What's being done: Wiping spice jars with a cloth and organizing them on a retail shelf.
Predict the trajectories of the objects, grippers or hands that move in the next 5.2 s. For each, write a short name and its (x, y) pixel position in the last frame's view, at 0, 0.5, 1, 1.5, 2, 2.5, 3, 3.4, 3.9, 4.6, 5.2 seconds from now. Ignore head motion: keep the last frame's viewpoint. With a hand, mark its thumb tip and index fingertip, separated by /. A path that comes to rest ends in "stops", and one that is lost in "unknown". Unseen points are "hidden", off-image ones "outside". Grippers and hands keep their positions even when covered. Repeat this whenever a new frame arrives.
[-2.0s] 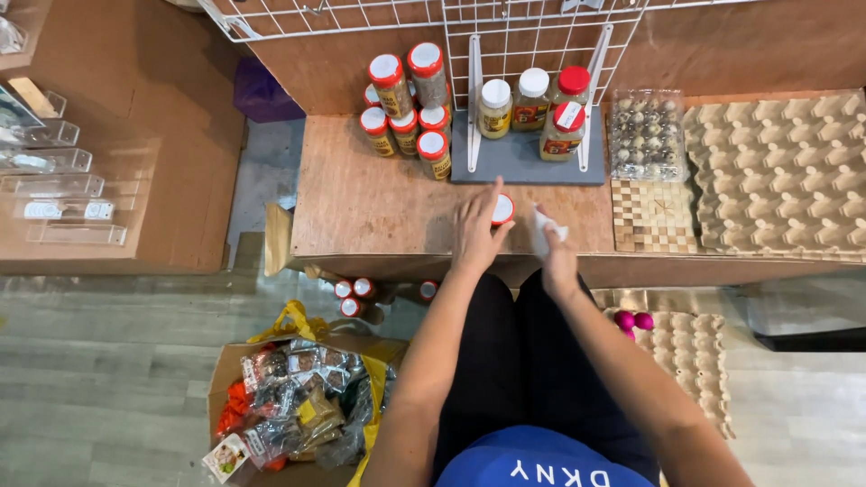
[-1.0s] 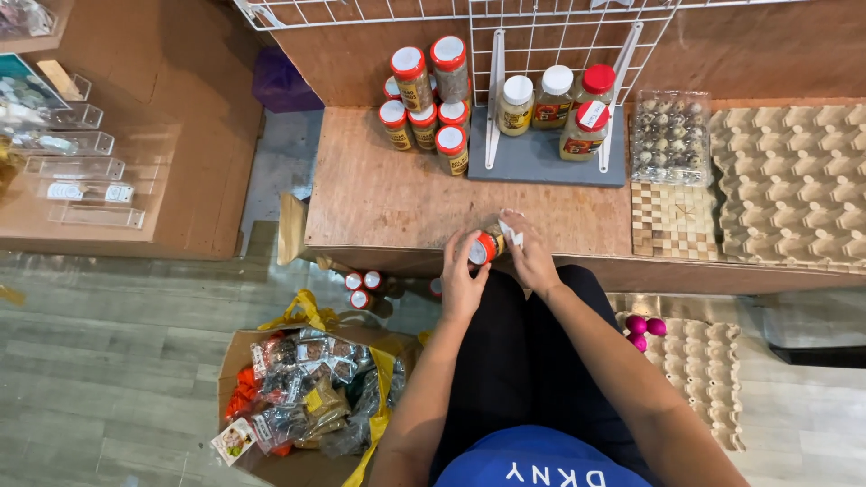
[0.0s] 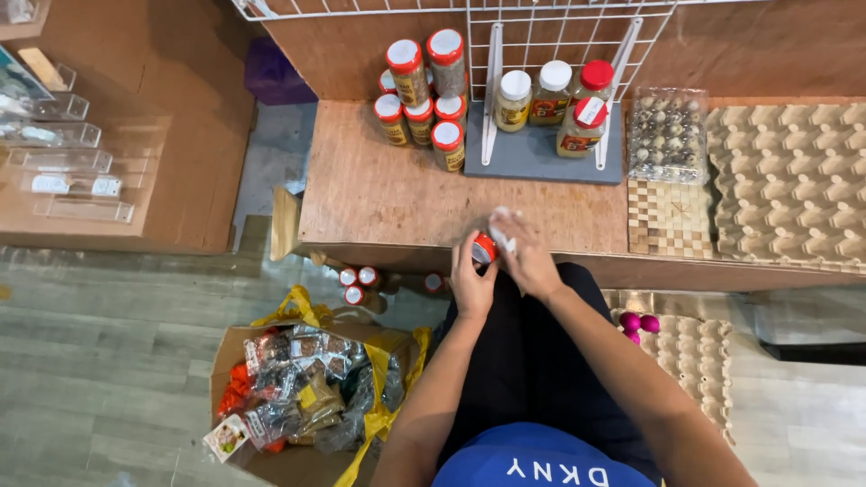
red-lidded spice jar with yellow label: (486, 246) (488, 249) (503, 247) (512, 245) (511, 240) (531, 218) (539, 212) (546, 208) (554, 202) (530, 211) (501, 190)
white wiping cloth: (502, 233) (507, 225) (517, 225) (531, 216) (540, 213) (545, 213) (567, 191) (579, 188) (568, 189) (552, 204) (513, 184)
left hand: (497, 260)/(478, 231) (506, 263)/(465, 228) (512, 266)/(492, 234) (512, 268)/(504, 237) (514, 265)/(497, 230) (530, 232)/(527, 188) (549, 222)/(550, 177) (559, 212)/(559, 164) (555, 224)/(542, 161) (542, 221)/(525, 184) (511, 209)/(478, 157)
right hand: (500, 242)/(490, 222) (497, 243)/(495, 233) (521, 231)/(517, 217) (530, 219)/(529, 211) (535, 211)/(533, 214) (540, 214)/(534, 198) (552, 183)/(552, 209) (575, 178)/(572, 186) (546, 177)/(546, 192) (545, 194)/(542, 201) (517, 177)/(509, 167)

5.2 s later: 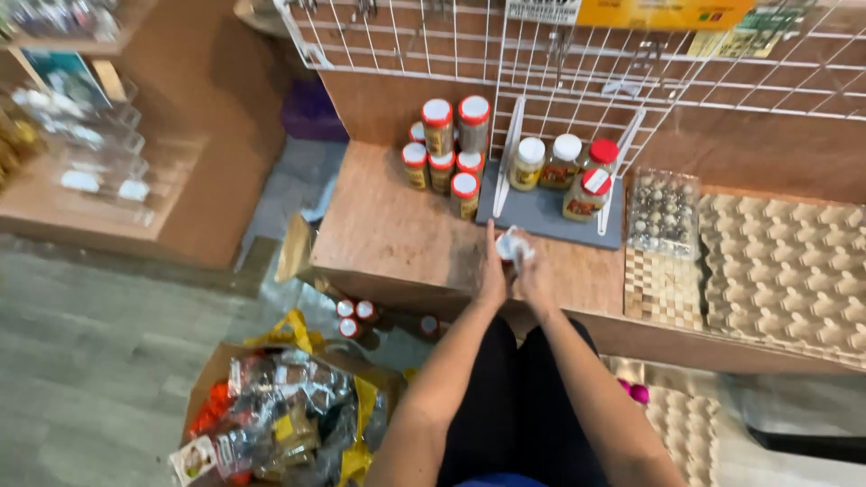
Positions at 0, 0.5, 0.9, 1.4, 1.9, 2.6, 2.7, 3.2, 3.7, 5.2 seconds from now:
red-lidded spice jar with yellow label: (507, 252) (478, 241) (428, 218) (432, 214) (433, 197) stops
white wiping cloth: (520, 248) (549, 260) stops
left hand: (515, 270)/(490, 219) (503, 251)/(462, 232) (451, 229)/(411, 214) (453, 233)/(411, 206) (450, 219)/(419, 199) (444, 221)/(419, 195) (443, 226)/(418, 194) (418, 215)/(419, 211) (420, 224)/(415, 216) (448, 226)/(448, 219)
right hand: (524, 242)/(517, 231) (539, 273)/(548, 247) (530, 275)/(543, 247) (526, 279)/(543, 249) stops

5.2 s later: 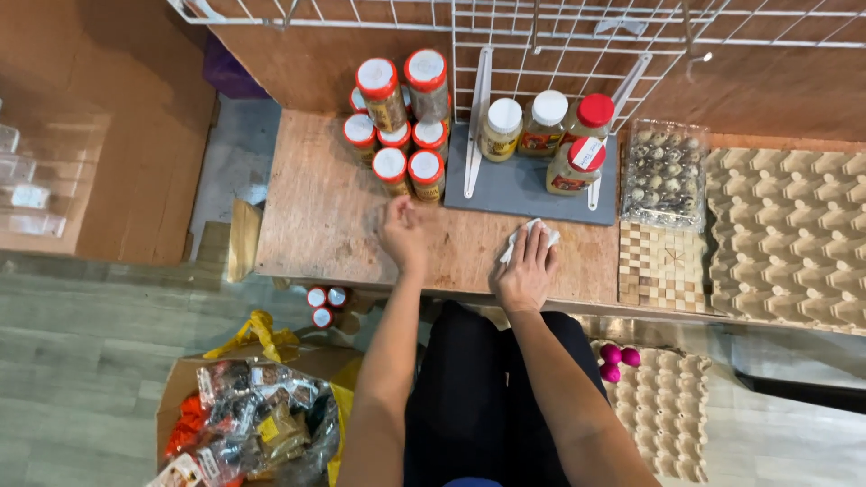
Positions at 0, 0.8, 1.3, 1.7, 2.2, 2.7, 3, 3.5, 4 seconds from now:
left hand: (411, 207)/(410, 199) (416, 201)/(415, 199) (410, 206)/(409, 203) (361, 220)/(365, 226) (386, 207)/(372, 193) (422, 211)/(418, 200) (426, 217)/(418, 199) (405, 203)/(366, 182) (408, 201)/(360, 175)

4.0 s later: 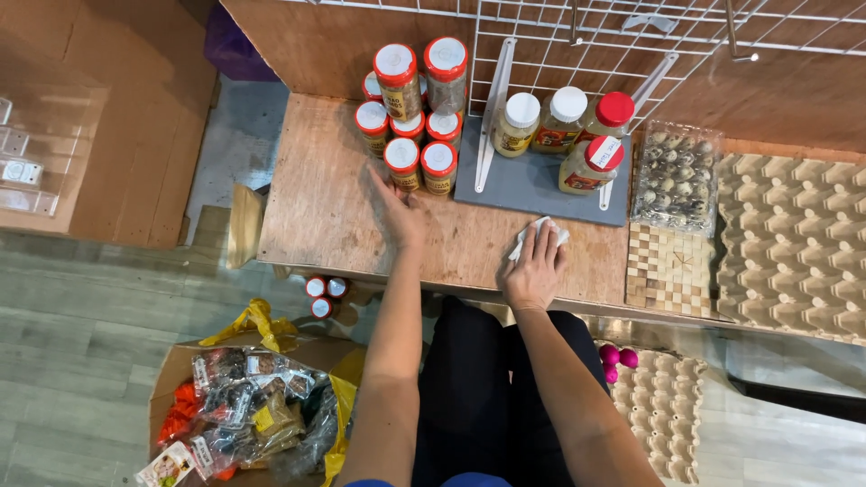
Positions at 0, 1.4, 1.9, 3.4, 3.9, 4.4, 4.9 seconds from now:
red-lidded jar of brownish spice: (411, 299) (411, 299) (411, 299) (411, 299) (400, 318) (387, 341) (480, 261)
white wiping cloth: (537, 237) (538, 236) (537, 234) (539, 239) (536, 240) (566, 258) (576, 241)
left hand: (416, 194)/(368, 165) (406, 122)/(345, 61) (431, 115)/(366, 61) (427, 309)/(393, 297) (429, 294)/(412, 293) (404, 335)/(379, 327) (500, 273)/(475, 237)
right hand: (514, 259)/(532, 223) (513, 258)/(533, 222) (511, 258)/(531, 221) (523, 263)/(533, 227) (521, 261)/(532, 227) (543, 279)/(561, 243) (573, 235)/(572, 238)

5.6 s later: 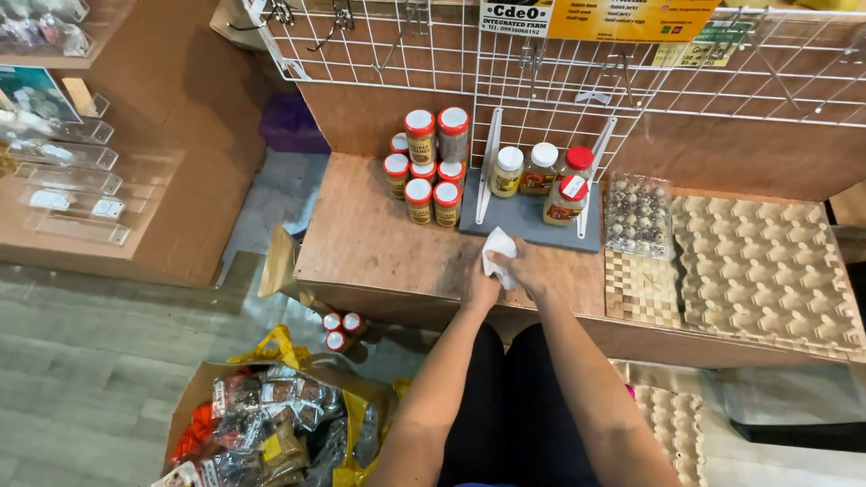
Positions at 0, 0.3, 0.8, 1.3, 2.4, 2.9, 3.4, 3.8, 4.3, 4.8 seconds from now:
red-lidded jar of brownish spice: (494, 265) (495, 257) (493, 265) (496, 258) (503, 257) (499, 262) (500, 264) (475, 278) (481, 299) (485, 297)
white wiping cloth: (499, 253) (506, 243) (499, 251) (508, 241) (499, 230) (509, 265) (516, 269) (510, 264) (506, 271) (496, 272)
left hand: (501, 269)/(490, 243) (499, 267)/(491, 240) (505, 271)/(489, 246) (507, 270)/(490, 241) (495, 274)/(488, 271) (490, 282)/(481, 250) (506, 275)/(499, 242) (482, 292)/(468, 261) (486, 315)/(479, 285) (486, 320)/(477, 297)
right hand: (485, 253)/(498, 239) (500, 236)/(502, 242) (492, 249)/(498, 244) (505, 229)/(531, 221) (478, 267)/(474, 259) (510, 299)/(495, 283) (519, 259)/(513, 259) (493, 269)/(487, 258) (483, 274)/(479, 274) (499, 266)/(493, 259)

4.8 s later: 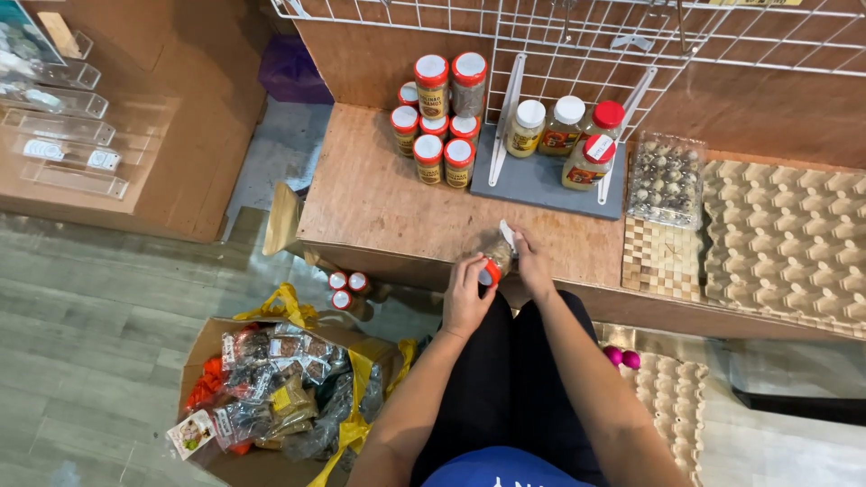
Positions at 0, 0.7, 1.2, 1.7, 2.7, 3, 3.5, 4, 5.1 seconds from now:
red-lidded jar of brownish spice: (495, 261) (504, 264) (505, 262) (515, 279) (504, 270) (505, 263) (508, 272) (495, 252) (515, 229)
white wiping cloth: (507, 235) (512, 244) (522, 235) (520, 237) (517, 241) (517, 240) (501, 252) (532, 249) (555, 206)
left hand: (495, 284)/(487, 261) (502, 277)/(514, 266) (518, 279)/(502, 247) (516, 293)/(522, 272) (508, 288)/(505, 263) (519, 281)/(497, 251) (519, 289)/(504, 259) (500, 270)/(474, 241) (517, 243)/(516, 197)
right hand: (511, 229)/(505, 222) (517, 240)/(502, 232) (512, 240)/(502, 234) (504, 257)/(500, 257) (514, 256)/(506, 241) (522, 238)/(519, 226) (505, 248)/(500, 242) (538, 243)/(530, 241) (571, 198)/(562, 193)

